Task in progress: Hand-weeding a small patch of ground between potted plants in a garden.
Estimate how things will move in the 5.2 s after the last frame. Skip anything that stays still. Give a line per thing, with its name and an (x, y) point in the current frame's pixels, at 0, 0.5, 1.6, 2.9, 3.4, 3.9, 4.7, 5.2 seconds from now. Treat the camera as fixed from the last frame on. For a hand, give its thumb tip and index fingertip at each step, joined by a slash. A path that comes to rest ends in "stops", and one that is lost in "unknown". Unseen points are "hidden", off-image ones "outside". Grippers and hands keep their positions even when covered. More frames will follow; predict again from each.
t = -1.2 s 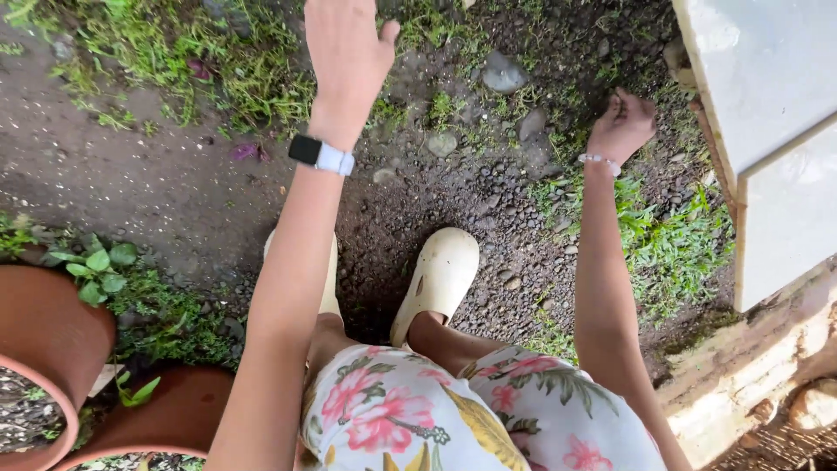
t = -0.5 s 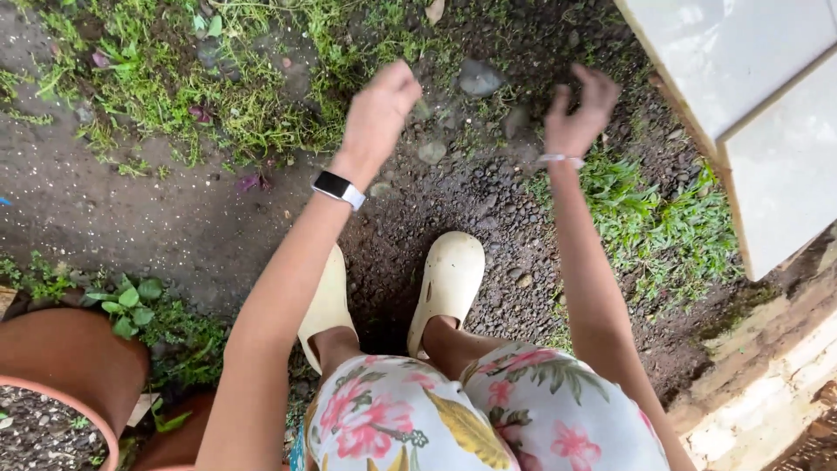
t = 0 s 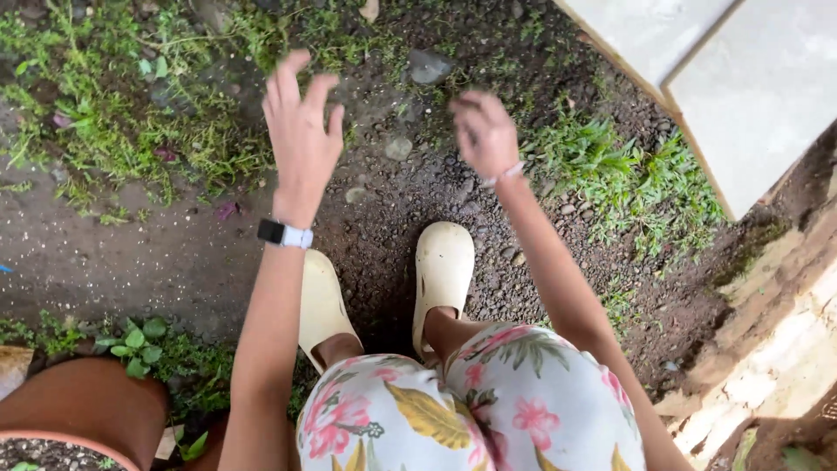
small green weed tuft: (519, 160) (519, 160) (519, 160) (519, 160) (519, 160) (532, 149) (514, 159) (513, 169)
left hand: (337, 104)/(331, 81) (351, 172)/(354, 158) (347, 178)/(347, 163) (338, 190)/(342, 178) (358, 194)/(360, 180) (368, 198)/(372, 184) (372, 201)/(378, 188) (366, 201)/(369, 190)
right hand: (476, 111)/(462, 109) (546, 141)/(539, 134) (549, 97)/(560, 79) (499, 105)/(506, 98) (453, 132)/(455, 101) (551, 156)/(544, 147) (503, 165)/(520, 151) (506, 157)/(504, 158)

